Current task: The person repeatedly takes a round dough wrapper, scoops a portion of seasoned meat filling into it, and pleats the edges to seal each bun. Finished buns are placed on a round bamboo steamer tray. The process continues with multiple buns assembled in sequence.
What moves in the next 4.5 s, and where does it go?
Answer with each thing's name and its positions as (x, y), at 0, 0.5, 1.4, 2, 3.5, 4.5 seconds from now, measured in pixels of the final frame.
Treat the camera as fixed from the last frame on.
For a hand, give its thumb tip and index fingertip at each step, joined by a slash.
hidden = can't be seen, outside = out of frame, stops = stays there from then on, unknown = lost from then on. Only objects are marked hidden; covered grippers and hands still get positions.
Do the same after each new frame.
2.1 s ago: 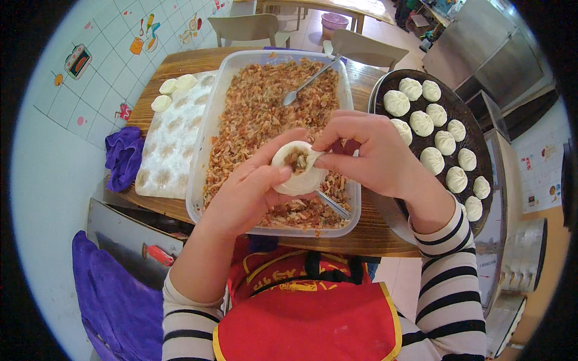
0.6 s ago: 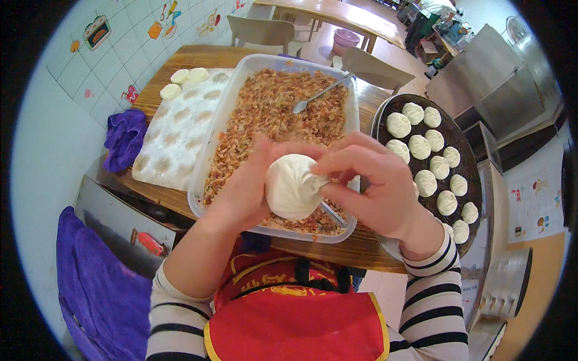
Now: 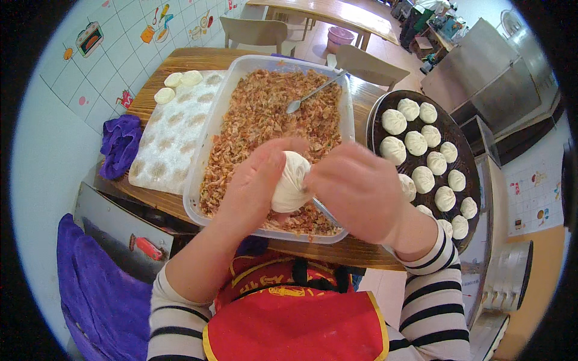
white pleated bun: (291, 181) (298, 187) (420, 143) (443, 125) stops
white dough wrapper / bun: (164, 95) (164, 95) (164, 95) (164, 95) (140, 90) (294, 149)
left hand: (264, 135)/(306, 153) (249, 135)/(310, 146) (222, 138)/(280, 130) (159, 161)/(176, 166) (138, 84)/(147, 89) (187, 113)/(260, 75)
right hand: (322, 185)/(314, 180) (316, 183)/(313, 173) (392, 170)/(395, 120) (435, 131)/(439, 117) (421, 181)/(417, 169) (304, 151)/(286, 133)

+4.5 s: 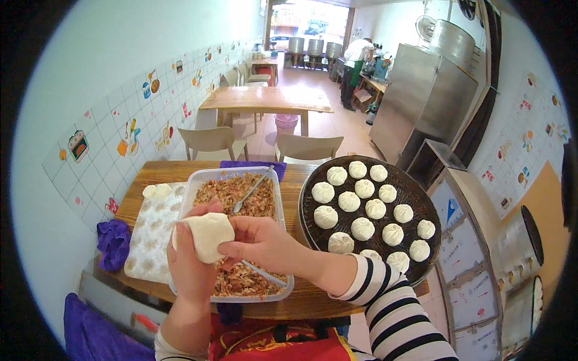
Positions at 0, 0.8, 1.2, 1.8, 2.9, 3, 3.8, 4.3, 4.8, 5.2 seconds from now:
white dough wrapper / bun: (206, 236) (217, 254) (216, 242) (151, 244) (174, 249) (178, 249) (192, 243) (193, 247) (185, 248) (202, 242)
long metal spoon: (259, 271) (259, 271) (259, 271) (255, 262) (254, 278) (256, 278) (253, 225) (247, 230) (239, 236) (231, 242)
left hand: (158, 225)/(192, 198) (190, 237)/(219, 217) (198, 227)/(218, 221) (153, 237)/(152, 230) (173, 239)/(177, 234) (174, 240)/(180, 235) (194, 235)/(197, 227) (190, 240)/(194, 232) (182, 240)/(187, 232) (216, 242)/(201, 228)
right hand: (224, 237)/(215, 229) (222, 247)/(216, 226) (230, 239)/(229, 232) (253, 257)/(255, 256) (268, 283)/(258, 278) (268, 285)/(260, 281) (271, 225)/(268, 221) (289, 295)/(265, 284) (267, 288)/(262, 286) (244, 244)/(239, 242)

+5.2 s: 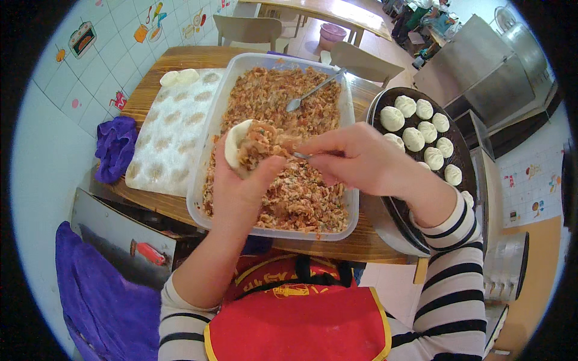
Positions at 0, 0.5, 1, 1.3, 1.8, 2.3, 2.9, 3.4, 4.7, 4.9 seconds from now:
white dough wrapper / bun: (254, 148) (267, 153) (258, 150) (252, 149) (285, 171) (296, 182) (308, 151) (297, 166) (208, 134) (209, 137)
long metal spoon: (301, 155) (304, 125) (288, 143) (330, 202) (330, 202) (330, 202) (330, 202) (330, 202) (290, 132) (302, 174)
left hand: (273, 151)/(248, 126) (266, 144)/(261, 131) (259, 149)/(254, 126) (236, 149)/(246, 125) (276, 183)/(285, 137) (292, 180)/(298, 149) (265, 123)/(307, 116) (284, 165)/(292, 135) (187, 133)/(204, 121) (191, 135)/(205, 123)
right hand: (319, 161)/(306, 156) (333, 151)/(317, 127) (316, 173)/(296, 147) (319, 155)/(310, 146) (319, 172)/(316, 160) (322, 175)/(311, 163) (334, 153)/(331, 145) (329, 159)/(324, 149) (306, 143)/(301, 138) (331, 194)/(311, 171)

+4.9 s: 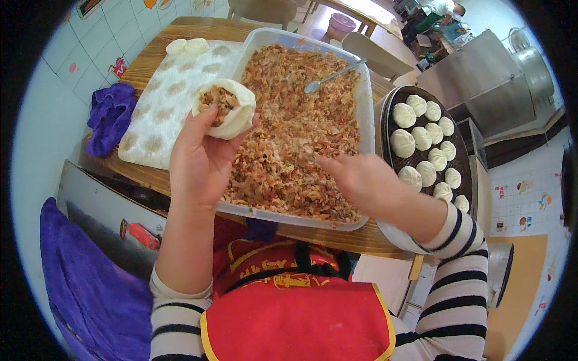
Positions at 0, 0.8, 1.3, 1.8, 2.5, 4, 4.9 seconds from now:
white dough wrapper / bun: (225, 108) (276, 126) (289, 135) (308, 152) (319, 132) (311, 162) (328, 192)
long metal spoon: (316, 159) (323, 152) hidden hidden (337, 167) stops
left hand: (206, 103)/(221, 92) (294, 131)/(270, 96) (281, 126)/(279, 107) (299, 153)/(314, 117) (318, 127)/(314, 104) (284, 101)/(316, 123) (284, 115)/(356, 160)
right hand: (344, 182)/(325, 157) (349, 165)/(328, 151) (329, 153)/(332, 135) (335, 159)/(333, 150) (345, 143)/(350, 134) (344, 163)/(342, 150) (354, 178)/(356, 166)

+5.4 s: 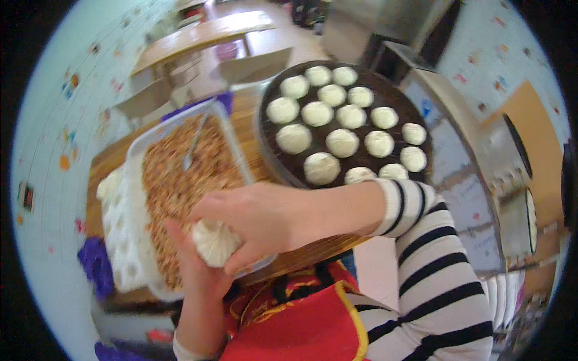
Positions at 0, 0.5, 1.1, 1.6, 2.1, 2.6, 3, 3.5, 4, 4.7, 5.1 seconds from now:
white dough wrapper / bun: (217, 241) (376, 72) (367, 85) stops
round white dough wrapper: (113, 180) (113, 180) (113, 180) (113, 180) (113, 177) (112, 126) (247, 243) (263, 252) (228, 265) (176, 249) (173, 261)
left hand: (162, 220)/(210, 192) (132, 226)/(153, 215) (134, 228)/(157, 221) (70, 183)/(74, 179) (126, 179)/(113, 173) (107, 138)/(120, 124) (246, 278)/(186, 158) (164, 259)/(202, 202) (139, 263)/(186, 201) (175, 242)/(176, 232) (165, 247)/(168, 242)
right hand: (232, 260)/(199, 217) (373, 81)/(374, 66) (364, 95)/(363, 78) (363, 81)/(357, 74) (355, 143)/(347, 131) (267, 216)/(248, 198) (255, 263)/(226, 238) (248, 264)/(236, 251) (244, 268)/(228, 251) (289, 122)/(272, 106) (285, 121)/(274, 102)

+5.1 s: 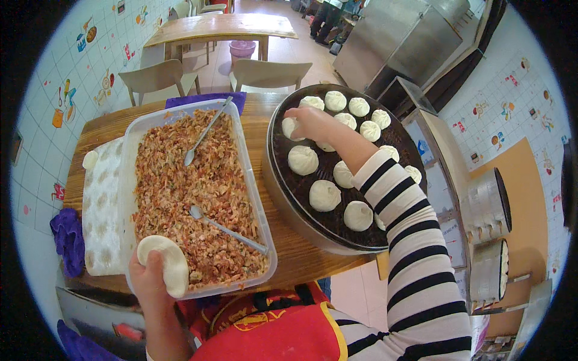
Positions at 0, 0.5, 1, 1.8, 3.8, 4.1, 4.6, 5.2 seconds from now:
round white dough wrapper: (163, 264) (168, 257) (170, 259) (168, 261) (162, 278) (162, 263) stops
white pleated bun: (324, 195) (324, 195) (324, 195) (324, 195) (324, 195) (324, 195) (328, 182) (320, 190)
left hand: (151, 243)/(154, 238) (150, 239)/(161, 235) (154, 243)/(159, 235) (154, 247)/(160, 237) (138, 233)/(150, 222) (138, 241)/(146, 227) (131, 239)/(139, 233) (142, 251)/(127, 235)
right hand: (294, 137)/(287, 116) (301, 160)/(299, 139) (301, 172)/(292, 147) (288, 149)/(291, 146) (218, 308)/(214, 300) (300, 309)/(295, 298) (326, 196)/(321, 173) (359, 231)/(354, 202)

